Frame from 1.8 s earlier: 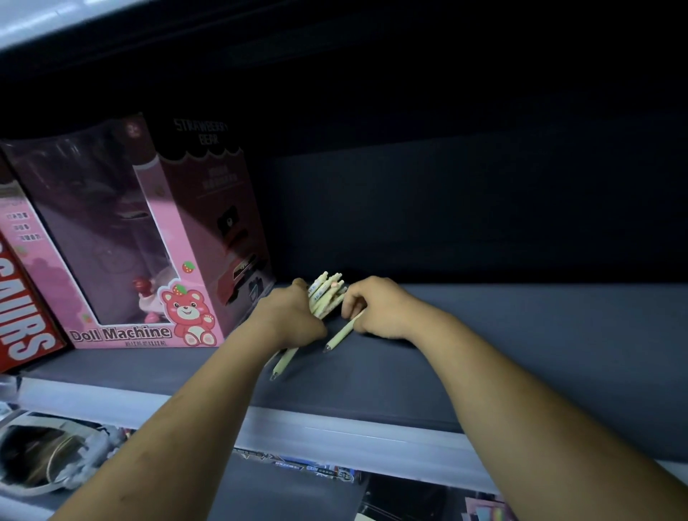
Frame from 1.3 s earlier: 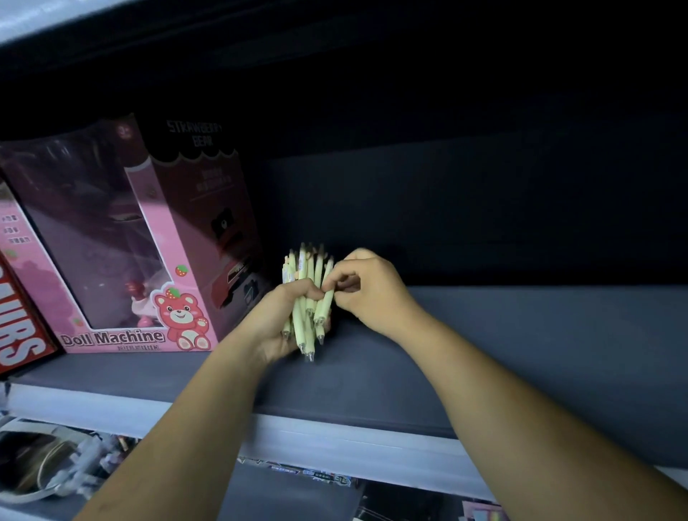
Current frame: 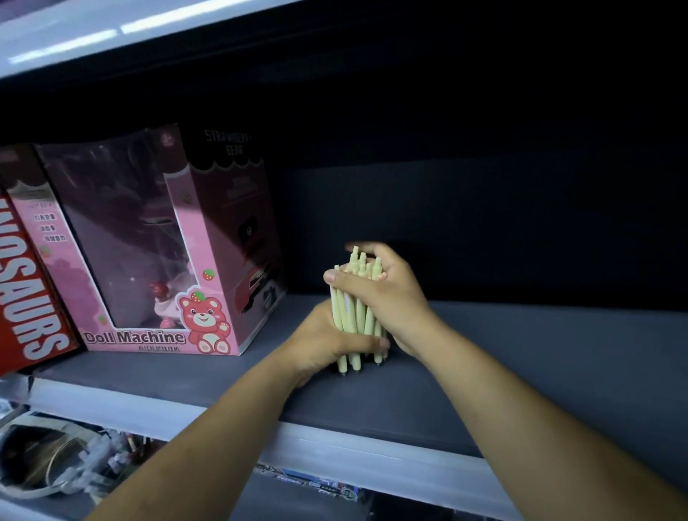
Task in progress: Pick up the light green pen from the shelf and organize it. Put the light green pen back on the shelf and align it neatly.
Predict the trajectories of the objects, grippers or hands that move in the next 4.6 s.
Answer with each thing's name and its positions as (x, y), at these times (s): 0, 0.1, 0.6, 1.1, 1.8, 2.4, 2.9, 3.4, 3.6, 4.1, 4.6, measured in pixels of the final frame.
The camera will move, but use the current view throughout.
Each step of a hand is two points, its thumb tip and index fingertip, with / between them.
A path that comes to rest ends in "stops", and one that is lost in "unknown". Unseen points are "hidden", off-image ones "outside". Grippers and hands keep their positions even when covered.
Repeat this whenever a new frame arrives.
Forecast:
bunch of light green pens: (357, 309) (356, 310) (352, 311) (352, 308) (371, 302) (414, 298) (564, 301) hidden hidden hidden hidden
left hand: (384, 344)/(378, 336) (389, 342)/(380, 332) (382, 338)/(380, 331) (375, 335)/(373, 329) (394, 357)/(389, 328) (449, 351)/(447, 327) (632, 402)/(601, 365) unknown
right hand: (326, 275)/(345, 246) (324, 272)/(346, 243) (315, 280)/(338, 239) (319, 285)/(354, 238) (357, 260)/(369, 243) (384, 256)/(403, 227) outside unknown

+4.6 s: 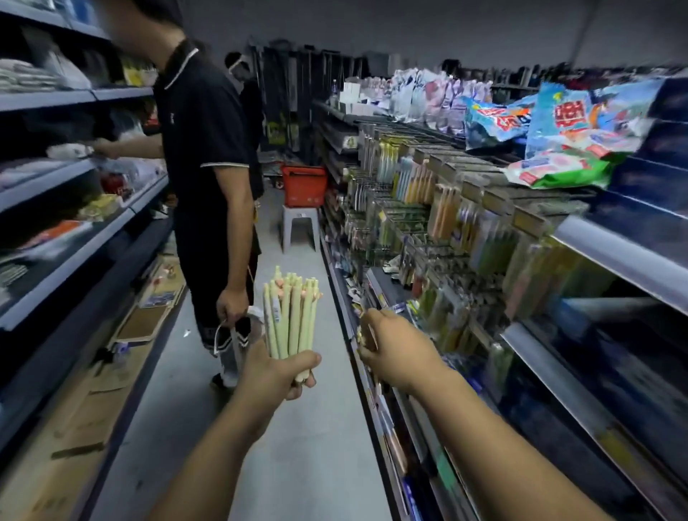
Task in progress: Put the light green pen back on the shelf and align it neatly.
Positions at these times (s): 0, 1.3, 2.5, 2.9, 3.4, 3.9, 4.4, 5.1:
bunch of light green pens: (290, 324) (287, 164) (203, 138) (190, 139) (169, 144) (147, 146) (141, 152) (144, 153)
light green pen: hidden hidden hidden (191, 136) (171, 141) (150, 141) (144, 142) (141, 154)
left hand: (324, 358)/(310, 350) (298, 171)/(295, 171) (215, 142)/(211, 144) (201, 142)/(198, 143) (179, 145)/(177, 147) (157, 147)/(155, 150) (153, 151)/(148, 158) (156, 152)/(150, 159)
right hand: (360, 344)/(366, 323) (302, 170)/(302, 165) (212, 140)/(211, 140) (192, 137)/(194, 139) (172, 143)/(174, 144) (151, 143)/(154, 145) (144, 144)/(146, 145) (141, 156)/(144, 155)

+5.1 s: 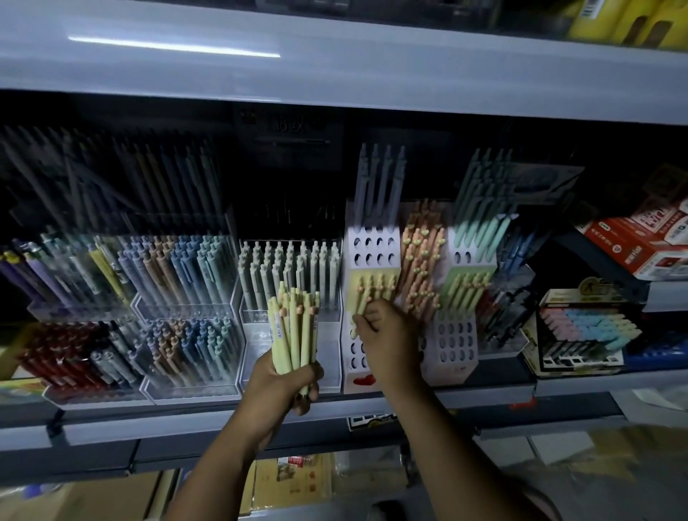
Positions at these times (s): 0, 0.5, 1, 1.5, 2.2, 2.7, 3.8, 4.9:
light green pen: hidden hidden hidden (331, 328) (389, 301) (368, 313) stops
left hand: (324, 375)/(314, 360) (326, 374)/(316, 361) (330, 376)/(321, 360) (334, 377)/(330, 364) (329, 381)/(326, 359) (328, 378)/(322, 357) (331, 374)/(328, 353) (338, 351)/(333, 348)
right hand: (356, 317)/(362, 322) (350, 319)/(357, 323) (353, 324)/(358, 328) (331, 317)/(325, 324) (388, 300)/(388, 309) (363, 313)/(371, 327) (350, 315)/(352, 322) (347, 307)/(346, 313)

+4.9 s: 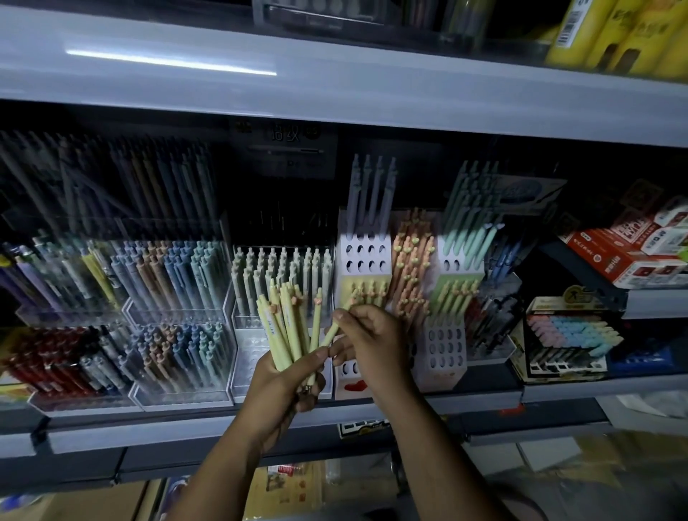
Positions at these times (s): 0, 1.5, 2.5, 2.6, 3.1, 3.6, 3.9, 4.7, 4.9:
light green pen: (335, 328) (369, 315) stops
light green pen: (316, 328) (323, 324) (326, 330) (329, 330) (373, 307) (385, 319) (379, 317) stops
left hand: (330, 356)/(325, 353) (329, 364)/(315, 355) (329, 366)/(320, 356) (330, 365)/(325, 357) (329, 370)/(332, 355) (327, 370)/(325, 366) stops
right hand: (339, 312)/(338, 318) (365, 318)/(375, 335) (351, 333)/(346, 339) (344, 317)/(336, 329) (377, 300)/(374, 306) (388, 315)/(396, 337) (378, 321)/(384, 338) (361, 320)/(366, 346) (331, 325)/(328, 339)

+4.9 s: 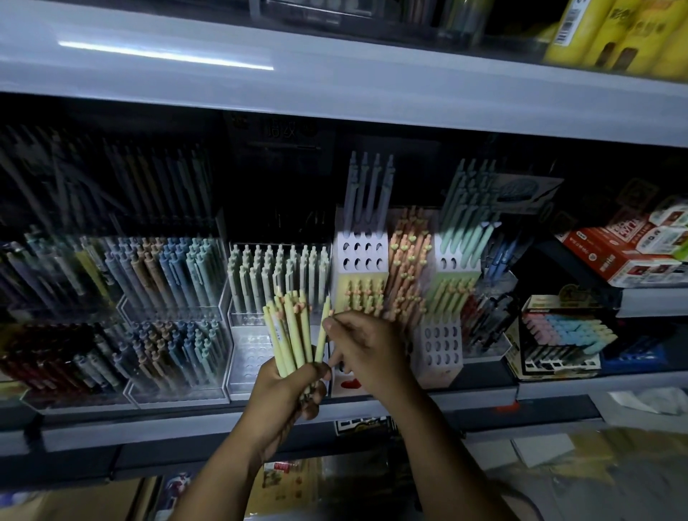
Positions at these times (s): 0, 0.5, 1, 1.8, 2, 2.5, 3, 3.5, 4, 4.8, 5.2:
bunch of light green pens: (291, 339) (278, 342) (273, 340) (280, 341) (288, 342) (283, 346) (286, 348) (278, 345) (279, 343) (289, 343) (283, 345)
light green pen: (323, 332) (361, 315) (348, 337) stops
light green pen: hidden hidden hidden (304, 332) (314, 333) (351, 322) (366, 324) (356, 331) (356, 335) stops
light green pen: hidden hidden hidden hidden hidden hidden (311, 339) (312, 336) (314, 334) (339, 336) (385, 321)
left hand: (326, 370)/(322, 367) (311, 376)/(308, 364) (305, 377)/(303, 361) (312, 376)/(309, 363) (322, 376)/(315, 370) (314, 384)/(314, 369) (315, 375)/(316, 379) (306, 366)/(310, 379) (306, 366)/(311, 376) (314, 371)/(320, 370) (309, 372)/(313, 362)
right hand: (327, 323)/(324, 337) (363, 309)/(361, 322) (347, 327)/(356, 345) (350, 337)/(358, 360) (327, 328)/(330, 350) (353, 317)/(348, 326) (365, 327)/(366, 336) (356, 340)/(361, 353) (357, 340)/(358, 351) (342, 336)/(339, 346) (384, 321)/(386, 333)

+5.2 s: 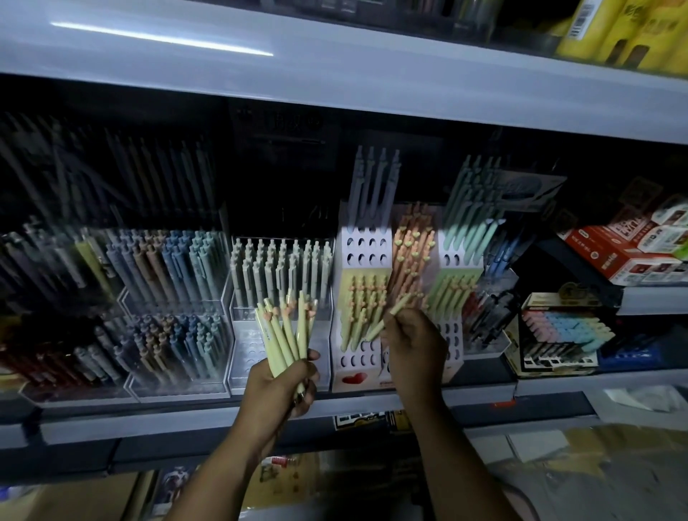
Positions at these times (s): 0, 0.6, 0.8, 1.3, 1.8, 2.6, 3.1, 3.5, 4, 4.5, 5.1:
bunch of light green pens: (287, 339) (287, 338) (287, 336) (306, 338) (309, 335) (305, 337) (305, 336) (306, 338) (307, 337) (305, 339) (289, 342)
light green pen: (388, 317) (369, 326) (369, 327) hidden hidden (366, 332) stops
light green pen: hidden (314, 329) (316, 327) (338, 333) (357, 335) (382, 327) (379, 330) (375, 334) (376, 334) hidden hidden
light green pen: hidden hidden hidden hidden hidden hidden hidden hidden hidden (328, 332) (374, 329)
left hand: (313, 367)/(317, 357) (314, 362)/(311, 356) (315, 356)/(315, 356) (331, 359)/(333, 361) (333, 356)/(339, 358) (325, 358)/(331, 367) (324, 358)/(328, 364) (325, 361)/(328, 365) (327, 360)/(331, 365) (326, 362)/(328, 358) (310, 361)/(311, 359)
right hand: (388, 316)/(389, 328) (366, 331)/(371, 345) (366, 331)/(373, 348) (342, 326)/(344, 346) (367, 322)/(361, 337) (385, 326)/(390, 333) (381, 324)/(384, 339) (380, 323)/(381, 338) (381, 324)/(382, 341) (332, 335)/(330, 333) (369, 332)/(372, 342)

